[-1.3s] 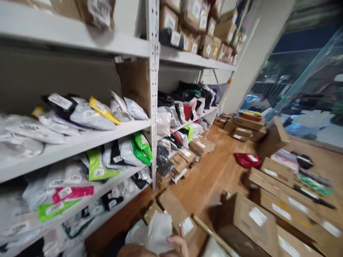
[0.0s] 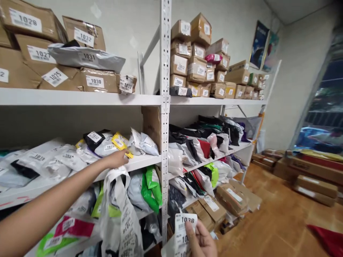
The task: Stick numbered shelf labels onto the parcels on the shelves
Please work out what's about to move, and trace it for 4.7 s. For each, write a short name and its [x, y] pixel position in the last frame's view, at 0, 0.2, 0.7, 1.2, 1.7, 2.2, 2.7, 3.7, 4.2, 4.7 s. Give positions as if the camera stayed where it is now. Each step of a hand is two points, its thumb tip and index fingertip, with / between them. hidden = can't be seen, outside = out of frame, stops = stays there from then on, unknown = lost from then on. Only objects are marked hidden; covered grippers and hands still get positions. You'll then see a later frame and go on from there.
long strip of numbered labels: [150, 232] [136, 190] [140, 163] [135, 160] [134, 156] [131, 156] [135, 153] [134, 153] [132, 156] [131, 165]
small crumpled grey parcel: [133, 148] [133, 148] [139, 137] [137, 142] [137, 141] [139, 141] [138, 141] [140, 138] hidden hidden
left hand: [127, 159]/[129, 153] [131, 144]/[134, 136] [141, 136]/[142, 136] [132, 141]/[138, 138] [134, 138]/[136, 137] [138, 141]/[142, 139] [137, 143]/[136, 140] [138, 141]/[138, 143] stops
right hand: [186, 222]/[182, 218] [165, 180]/[164, 180] [149, 151]/[148, 150] [143, 151]/[141, 152] [142, 152]/[142, 154] [137, 156]/[139, 155] [141, 148]/[142, 150] [145, 143]/[142, 144] [141, 141]/[140, 148] unknown

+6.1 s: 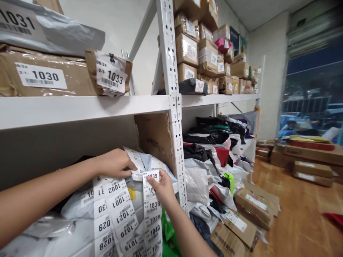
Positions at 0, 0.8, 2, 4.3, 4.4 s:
long strip of numbered labels: [137, 218] [134, 221] [146, 213] [194, 228] [202, 246]
left hand: [133, 170]/[131, 176] [136, 161]/[134, 161] [144, 176]/[145, 178] unknown
right hand: [147, 175]/[150, 174] [142, 164]/[144, 171] [156, 173]/[155, 177] [199, 211]/[200, 221] [206, 227]/[205, 232]

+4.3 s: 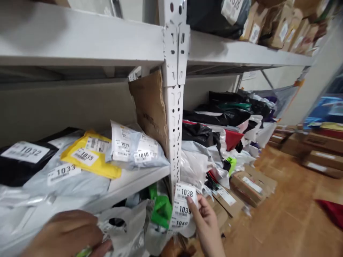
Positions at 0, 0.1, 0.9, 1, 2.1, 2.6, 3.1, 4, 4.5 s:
long strip of numbered labels: [180, 214] [185, 234] outside outside [133, 237] [133, 238] [125, 242] outside outside
plump light grey mailer: hidden hidden [140, 202] [142, 201] [129, 214] [130, 214] [133, 205] [136, 209] [130, 208]
right hand: [189, 200]/[189, 207] [193, 216]/[192, 218] outside outside [145, 211]/[148, 214] [147, 211]/[148, 217] [136, 217]/[135, 218] [133, 240]/[135, 243] outside

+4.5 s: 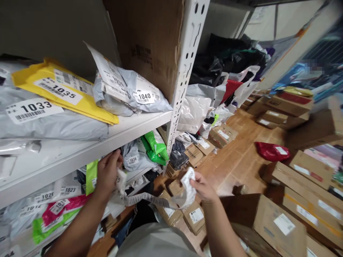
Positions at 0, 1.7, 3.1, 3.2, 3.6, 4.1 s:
long strip of numbered labels: [161, 200] [149, 180] [144, 179] [142, 180] [147, 181] [145, 173]
left hand: [122, 152]/[121, 162] [152, 154]/[151, 154] [149, 154]/[146, 154] [149, 155]/[145, 154] [148, 154]/[144, 146] [138, 158]/[142, 157]
right hand: [193, 179]/[186, 179] [158, 164]/[156, 164] [151, 154]/[154, 161] [150, 154]/[154, 163] [161, 168]/[163, 175] [150, 153]/[151, 156]

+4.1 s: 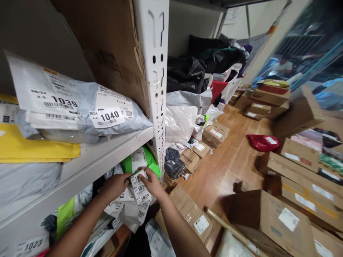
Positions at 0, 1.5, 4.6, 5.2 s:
long strip of numbered labels: [134, 200] [129, 201] outside [150, 212]
left hand: [126, 180]/[131, 178] [134, 169]/[132, 173] outside [142, 194]/[140, 193]
right hand: [138, 174]/[140, 176] [138, 172]/[142, 181] [186, 254]/[184, 249] [150, 207]/[148, 204]

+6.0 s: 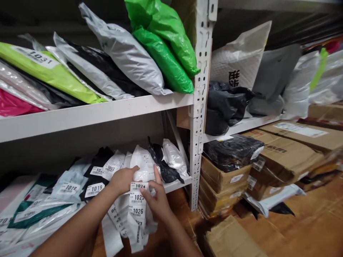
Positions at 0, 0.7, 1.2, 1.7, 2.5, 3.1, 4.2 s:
long strip of numbered labels: [133, 211] [140, 210] [141, 211] [144, 208] [137, 216] stops
left hand: [142, 178]/[138, 169] [136, 185]/[138, 176] [129, 191]/[135, 178] [137, 174]/[138, 171] [140, 177]/[141, 173] [137, 171]/[134, 174] [141, 169]/[135, 173]
right hand: [142, 188]/[141, 191] [145, 186]/[145, 190] [146, 189]/[147, 195] [148, 182]/[148, 177] [149, 183]/[146, 184] [140, 172]/[140, 179] [143, 175]/[144, 184]

